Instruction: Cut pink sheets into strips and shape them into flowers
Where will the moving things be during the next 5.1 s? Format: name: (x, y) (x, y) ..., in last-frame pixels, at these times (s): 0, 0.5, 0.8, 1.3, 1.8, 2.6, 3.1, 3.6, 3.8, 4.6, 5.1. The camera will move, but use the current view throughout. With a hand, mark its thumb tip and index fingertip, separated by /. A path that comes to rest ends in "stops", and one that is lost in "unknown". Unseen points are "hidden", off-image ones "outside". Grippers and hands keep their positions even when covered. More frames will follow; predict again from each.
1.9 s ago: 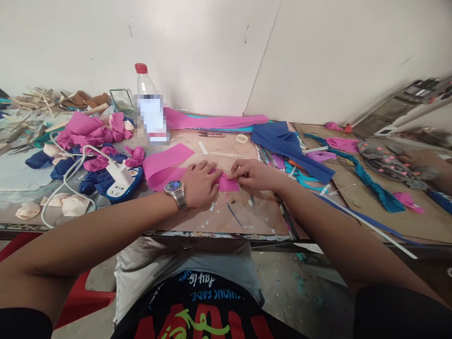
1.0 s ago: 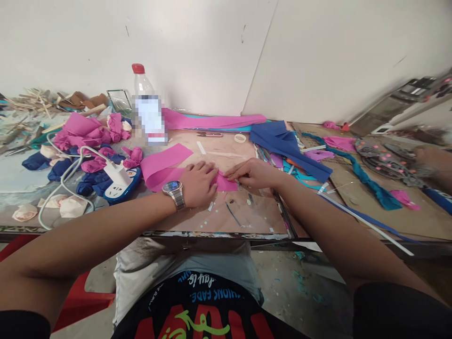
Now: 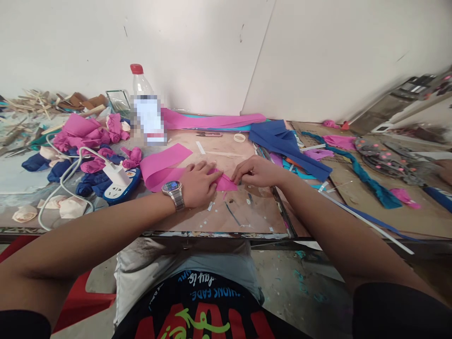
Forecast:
left hand: (217, 183)/(223, 172) (217, 184)/(222, 172) (216, 184)/(221, 171) (216, 184)/(221, 170) (216, 184)/(221, 170) (218, 168)/(218, 171) (217, 162)/(216, 166) (218, 161)/(215, 164) (217, 162)/(214, 166) (222, 167)/(220, 171) (225, 168)/(224, 171)
right hand: (245, 178)/(236, 186) (244, 180)/(235, 187) (244, 177)/(237, 182) (237, 179)/(228, 180) (236, 177)/(230, 180) (230, 176)/(226, 164) (226, 173)/(224, 163) (226, 172)/(224, 168) (226, 174)/(224, 159) (227, 171)/(225, 168) (229, 170)/(225, 170)

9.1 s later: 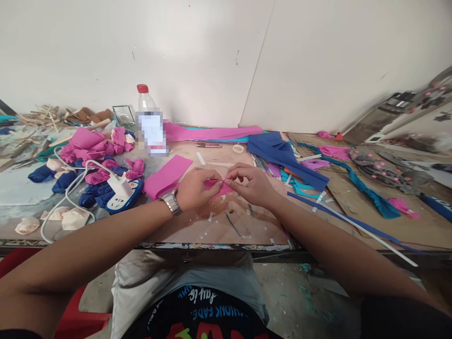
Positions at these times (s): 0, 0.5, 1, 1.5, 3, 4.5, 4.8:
left hand: (222, 182)/(221, 185) (222, 181)/(223, 185) (221, 176)/(222, 179) (215, 172)/(211, 178) (214, 177)/(206, 186) (217, 180)/(214, 186) (216, 179)/(214, 183)
right hand: (225, 181)/(226, 183) (229, 183)/(227, 183) (225, 178)/(224, 179) (221, 171)/(220, 173) (218, 179)/(218, 178) (218, 183)/(214, 182) (219, 180)/(216, 180)

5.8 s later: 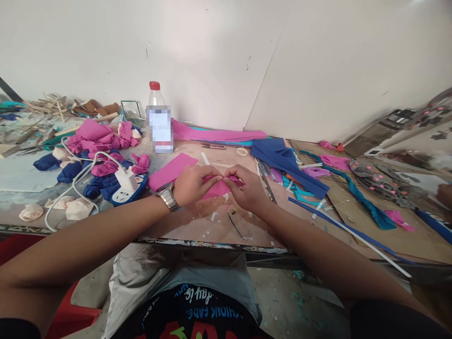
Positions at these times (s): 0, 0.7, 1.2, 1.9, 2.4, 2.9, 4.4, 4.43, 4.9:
left hand: (222, 177)/(221, 179) (223, 178)/(220, 178) (222, 177)/(219, 179) (223, 180)/(220, 180) (220, 180)/(217, 181) (219, 180)/(216, 181) (217, 181)/(217, 185) (216, 180)/(216, 185) (214, 177)/(210, 185)

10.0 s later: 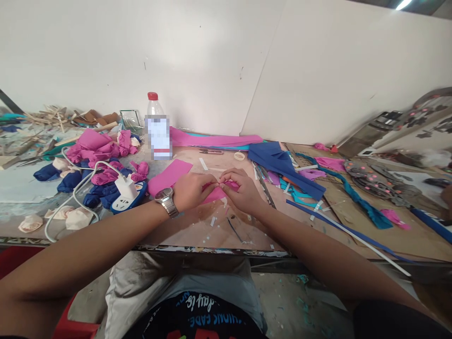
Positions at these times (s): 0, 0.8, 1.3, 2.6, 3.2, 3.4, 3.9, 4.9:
left hand: (218, 185)/(215, 187) (219, 187)/(217, 190) (217, 187)/(216, 189) (210, 182)/(203, 191) (215, 188)/(211, 194) stops

